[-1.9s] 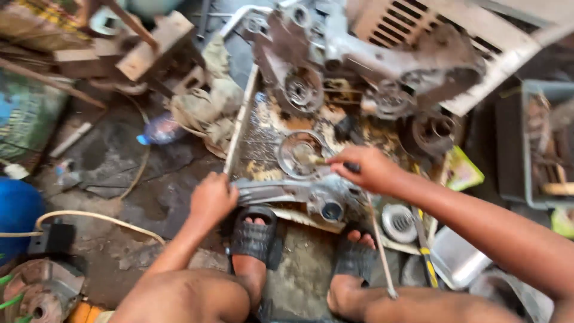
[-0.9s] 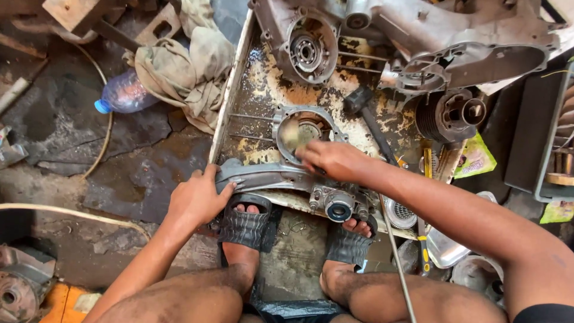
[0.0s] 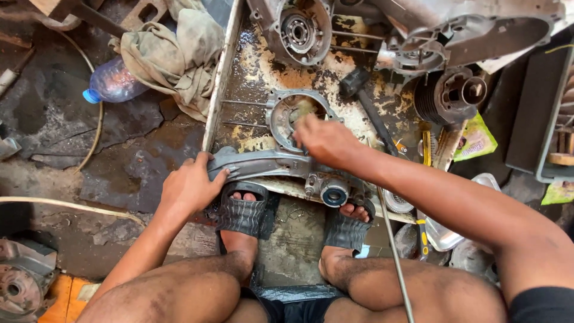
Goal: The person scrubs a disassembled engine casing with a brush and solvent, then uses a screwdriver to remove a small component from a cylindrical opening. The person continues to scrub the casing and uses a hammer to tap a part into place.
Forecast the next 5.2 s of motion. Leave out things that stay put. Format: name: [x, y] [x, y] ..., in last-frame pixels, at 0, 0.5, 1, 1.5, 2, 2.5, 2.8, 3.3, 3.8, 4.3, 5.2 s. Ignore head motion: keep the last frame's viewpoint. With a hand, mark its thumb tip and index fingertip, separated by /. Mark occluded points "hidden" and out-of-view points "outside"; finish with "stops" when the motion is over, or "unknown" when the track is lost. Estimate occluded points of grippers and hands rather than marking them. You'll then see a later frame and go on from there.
paintbrush with black-tipped handle: [303, 121] [303, 147] [301, 132] [365, 136] [333, 259] [373, 216] [331, 234] [288, 187] [271, 184] [253, 187] [215, 233]
left hand: [224, 172]/[210, 160] [224, 171]/[209, 161] [224, 170]/[211, 164] [216, 170]/[219, 171] [212, 174]/[212, 176] [214, 170]/[212, 177] [211, 169]/[210, 175] [188, 166]/[204, 163] [192, 170]/[200, 163] [182, 170]/[204, 161] [170, 171]/[200, 161]
right hand: [300, 137]/[302, 129] [301, 161]/[309, 157] [296, 151]/[304, 151] [369, 148]/[363, 146] [429, 276]/[424, 257] [370, 216]/[373, 208] [324, 228]/[324, 223] [280, 199]/[286, 183] [262, 193]/[254, 193] [254, 189]/[242, 184] [199, 247]/[188, 232]

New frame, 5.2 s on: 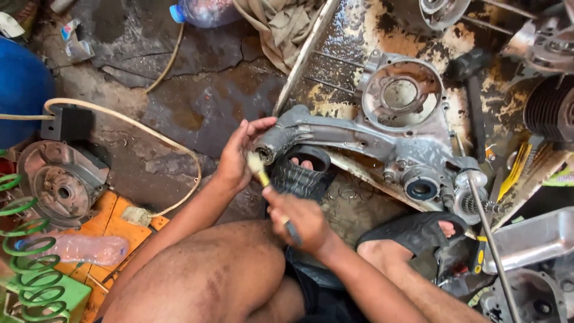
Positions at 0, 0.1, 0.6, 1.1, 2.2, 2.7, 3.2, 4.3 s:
paintbrush with black-tipped handle: [272, 196] [283, 183] [319, 180] [409, 208] stops
yellow wire brush: [518, 169] [518, 169] [518, 169] [518, 169] [559, 177] [293, 190] [274, 182] [275, 189]
left hand: [242, 120]/[270, 117] [227, 118]/[268, 112] [265, 135]/[284, 126] [273, 158]/[279, 139] [289, 170]/[278, 139] [260, 172]/[257, 138] [252, 164]/[265, 130] [213, 146]/[260, 120]
right hand: [271, 210]/[263, 191] [290, 200]/[279, 178] [331, 202]/[320, 178] [477, 232]/[483, 234] [559, 210]/[559, 213] [313, 231]/[308, 218] [282, 212]/[276, 219] [283, 207]/[279, 222]

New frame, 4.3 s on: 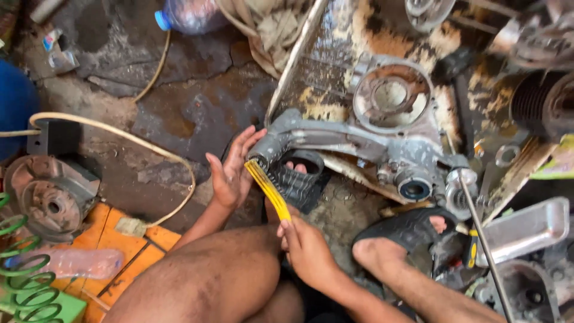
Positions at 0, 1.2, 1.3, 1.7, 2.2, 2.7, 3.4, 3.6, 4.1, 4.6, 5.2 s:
grey metal engine casing with long arm: [384, 141] [376, 136] [376, 136] [380, 139] [385, 136] [380, 143] [385, 140] [380, 150] [377, 156] stops
yellow wire brush: [271, 193] [225, 172] [206, 173] [244, 167] [242, 156] [240, 166] [241, 148] [238, 169] [245, 147] [244, 171] [243, 166]
left hand: [206, 153]/[254, 124] [243, 195]/[256, 193] [223, 189]/[233, 193] [239, 183]/[232, 194] [238, 179]/[232, 192] [242, 184]/[235, 198] [241, 176]/[236, 186] [240, 179]/[232, 188] [246, 171]/[242, 185] [244, 190]/[240, 208] [240, 186]/[239, 203]
right hand: [279, 211]/[275, 226] [255, 214]/[257, 204] [264, 199]/[268, 191] [250, 162]/[255, 138] [250, 164]/[255, 137] [254, 159]/[254, 132] [253, 157]/[251, 126] [255, 159]/[254, 134] [252, 155]/[255, 128] [259, 156]/[253, 123] [257, 157]/[256, 128]

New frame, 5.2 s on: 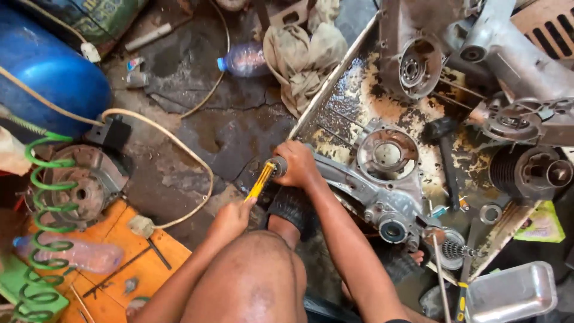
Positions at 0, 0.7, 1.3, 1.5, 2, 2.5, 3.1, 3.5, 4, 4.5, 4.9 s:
yellow wire brush: [259, 184] [266, 159] [373, 118] [371, 146] [343, 136] [342, 127] [340, 126] [341, 132] [344, 129] [354, 202] [389, 255]
beige cloth rag: [303, 61] [303, 61] [303, 61] [303, 61] [286, 75] [275, 122] [273, 110] [259, 126] [262, 104] [283, 55] [283, 55]
left hand: [255, 196]/[250, 213] [260, 173]/[255, 188] [354, 134]/[358, 139] [328, 98]/[322, 111] [250, 83]/[250, 76] [292, 173]/[287, 172] [271, 120]/[270, 137] [233, 136]/[225, 121] [218, 72]/[226, 64] [315, 84]/[387, 121] [320, 136]/[379, 176]
right hand: [272, 178]/[276, 154] [270, 176]/[276, 153] [328, 157]/[334, 145] [340, 159]/[332, 170] [328, 153]/[320, 154] [329, 147]/[320, 151] [330, 144]/[321, 150] [330, 145]/[322, 153] [330, 146]/[321, 151] [336, 215]/[338, 218] [388, 282]/[396, 282]

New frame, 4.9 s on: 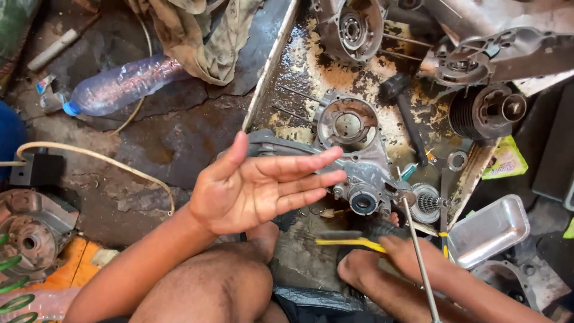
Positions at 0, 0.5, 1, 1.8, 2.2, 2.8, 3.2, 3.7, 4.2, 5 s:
yellow wire brush: [357, 242] [460, 220] [459, 176] [452, 161] stops
beige cloth rag: [205, 36] [205, 36] [205, 36] [205, 36] [205, 36] [205, 36] [205, 36] [214, 24] [307, 91] [298, 75]
left hand: [244, 131]/[323, 162] [261, 142]/[336, 173] [208, 142]/[248, 107] [268, 158]/[333, 164] [271, 161]/[330, 167] [265, 167]/[323, 169] [247, 128]/[263, 118] [183, 9]/[182, 13] [350, 208]/[338, 171] [358, 134]/[374, 101]
right hand: [371, 256]/[381, 253] [476, 238]/[489, 237] [464, 200]/[465, 210] [486, 196]/[467, 184] outside/[437, 201] [570, 202]/[430, 194] [572, 178]/[433, 169] [560, 116]/[388, 127] [348, 119]/[332, 79] [410, 102]/[339, 109]

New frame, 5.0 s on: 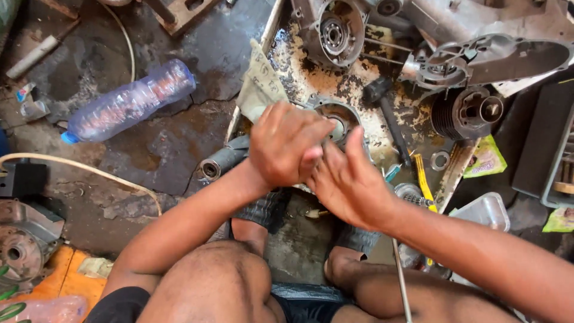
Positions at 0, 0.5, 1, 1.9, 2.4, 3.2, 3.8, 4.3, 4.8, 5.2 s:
grey metal engine casing with long arm: [334, 135] [334, 135] [334, 135] [334, 135] [338, 180] [339, 177] [340, 181] [334, 178] [335, 179] [337, 181]
beige cloth rag: [265, 92] [226, 106] [233, 146] [197, 66] stops
left hand: [317, 152]/[334, 119] [161, 90]/[196, 70] [174, 158]/[218, 130] [159, 62]/[166, 60] [189, 152]/[219, 152] [188, 149]/[215, 147] [210, 152]/[230, 150] [219, 146]/[235, 139] [221, 153]/[238, 140] [223, 156]/[235, 150]
right hand: [364, 121]/[300, 127] [445, 137]/[311, 142] [438, 133]/[309, 145] [424, 185]/[416, 174] [374, 211]/[381, 187] [383, 219]/[399, 192] [376, 214]/[390, 191] stops

